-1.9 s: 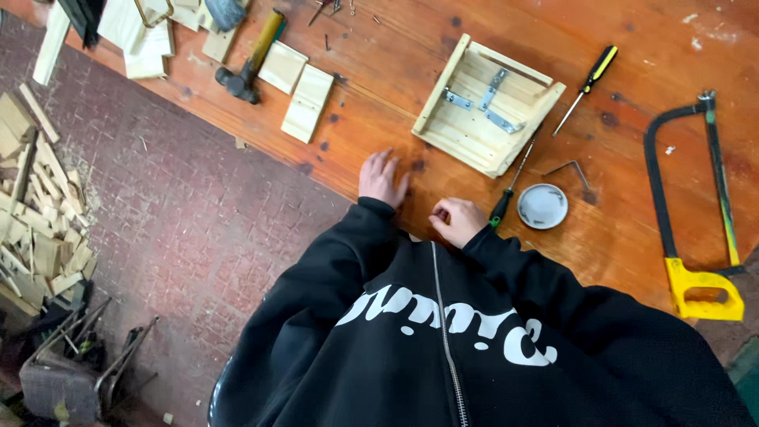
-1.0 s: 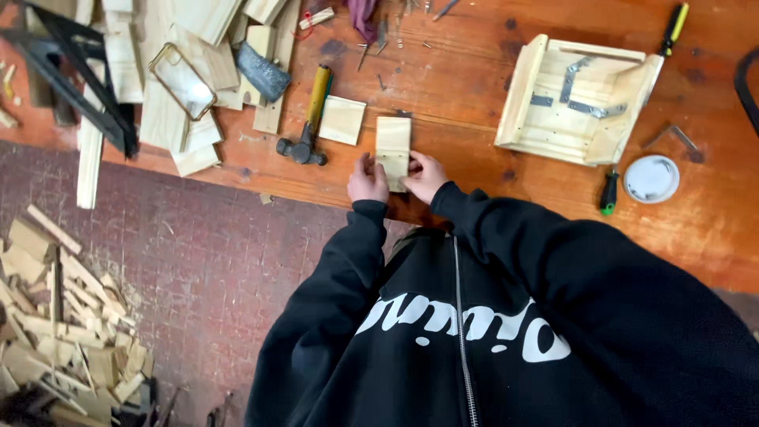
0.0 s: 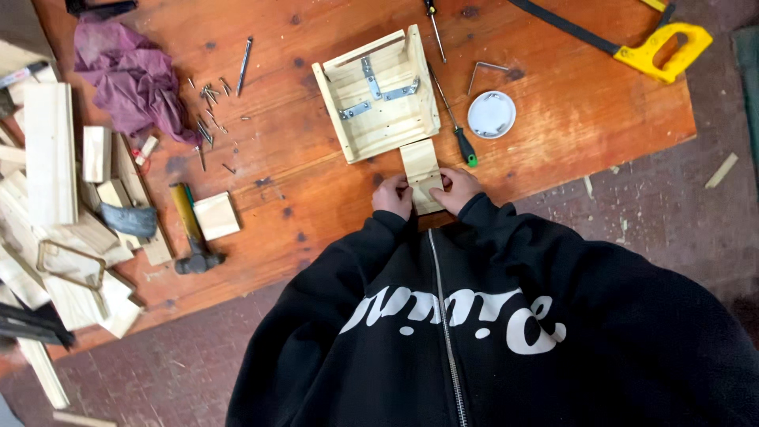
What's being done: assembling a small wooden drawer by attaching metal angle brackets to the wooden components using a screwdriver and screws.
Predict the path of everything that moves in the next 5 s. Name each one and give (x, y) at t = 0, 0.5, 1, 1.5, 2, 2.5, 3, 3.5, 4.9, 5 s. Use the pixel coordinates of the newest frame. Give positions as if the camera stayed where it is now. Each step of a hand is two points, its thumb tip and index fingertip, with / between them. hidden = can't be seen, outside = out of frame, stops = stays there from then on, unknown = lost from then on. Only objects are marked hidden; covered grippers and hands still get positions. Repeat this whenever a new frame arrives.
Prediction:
metal angle bracket: (478, 65) (478, 65) (495, 81) (439, 176) stops
right hand: (426, 190)/(434, 172) (463, 161)/(460, 153) (508, 87)/(505, 84) (453, 167)/(453, 166) (442, 184)/(440, 168) (442, 179)/(440, 168) (441, 177)/(439, 167) (441, 176)/(440, 165) (488, 157)/(486, 145) (496, 148)/(489, 142)

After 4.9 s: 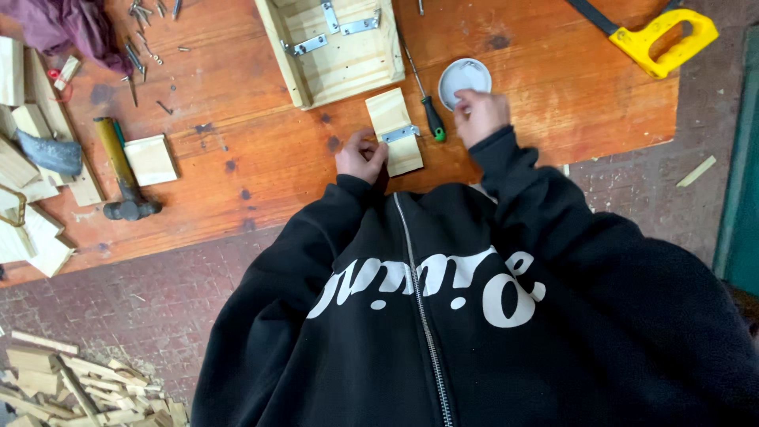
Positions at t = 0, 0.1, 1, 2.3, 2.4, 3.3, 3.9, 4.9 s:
green and black screwdriver: (433, 117) (433, 117) (433, 117) (433, 117) (433, 117) (433, 117) (433, 117) (508, 99)
right hand: (457, 111)/(454, 96) (466, 100)/(458, 92) (443, 91)/(437, 90) (407, 132)/(404, 131) (402, 132)/(401, 128) (400, 132)/(406, 131) (401, 135)/(403, 129) (508, 106)/(535, 74)

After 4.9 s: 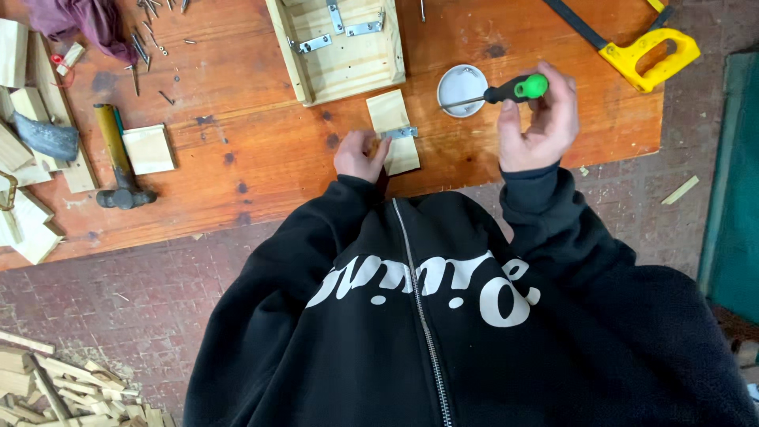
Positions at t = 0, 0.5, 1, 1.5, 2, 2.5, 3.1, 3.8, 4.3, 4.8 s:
green and black screwdriver: (512, 90) (440, 131) (437, 131) (420, 134) (426, 128) (422, 138) (415, 136) (419, 142) (416, 135) (413, 139)
left hand: (388, 139)/(375, 138) (404, 137)/(399, 129) (403, 134)/(402, 133) (403, 132)/(401, 131) (403, 132)/(402, 131) (404, 136)/(403, 133) (405, 137)/(404, 134) (405, 139)/(400, 132) (400, 146)/(388, 137) (392, 146)/(388, 138)
right hand: (512, 98)/(539, 67) (443, 137)/(440, 110) (437, 136)/(436, 111) (420, 137)/(414, 123) (422, 136)/(430, 118) (418, 144)/(439, 133) (409, 143)/(427, 126) (416, 152)/(422, 147) (410, 148)/(409, 141) (424, 162)/(412, 141)

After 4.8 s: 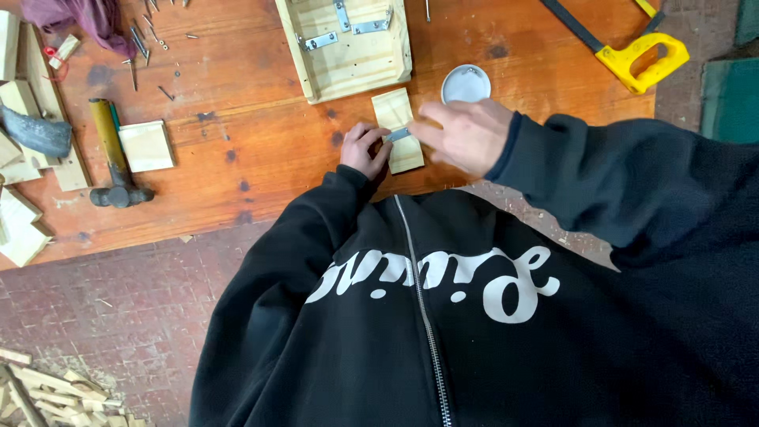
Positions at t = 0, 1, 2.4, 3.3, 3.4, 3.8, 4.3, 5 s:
metal angle bracket: (398, 134) (401, 134) (401, 132) (407, 132) (410, 131) stops
green and black screwdriver: (424, 129) (418, 137) hidden (490, 112) (473, 121) (438, 134) (424, 97) (424, 97)
right hand: (429, 155)/(418, 134) (411, 145)/(431, 133) (421, 154)/(424, 148) (483, 122)/(496, 108) (469, 130)/(481, 118) (432, 144)/(446, 132) (471, 112)/(466, 110) (460, 104)/(456, 100)

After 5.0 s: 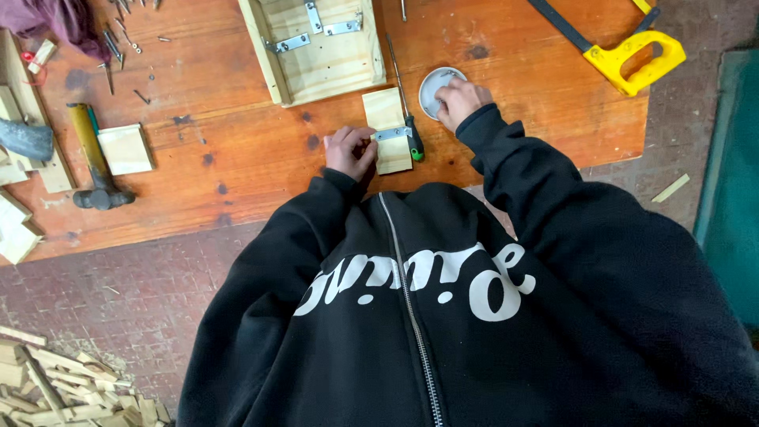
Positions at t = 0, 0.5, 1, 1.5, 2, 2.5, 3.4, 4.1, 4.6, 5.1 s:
green and black screwdriver: (414, 138) (414, 138) (414, 138) (414, 138) (414, 138) (413, 140) (448, 139) (414, 137) (384, 145) (379, 139)
small screw: hidden (380, 137) hidden hidden hidden (379, 135) (378, 131) (377, 131) (361, 139) (358, 141)
right hand: (442, 105)/(439, 101) (386, 139)/(388, 136) (378, 138)/(387, 135) (381, 138)/(388, 137) (378, 140)/(385, 135) (416, 141)/(425, 126) (432, 125)/(445, 130) (403, 124)/(410, 130) (389, 148)/(378, 139) (387, 149)/(374, 146)

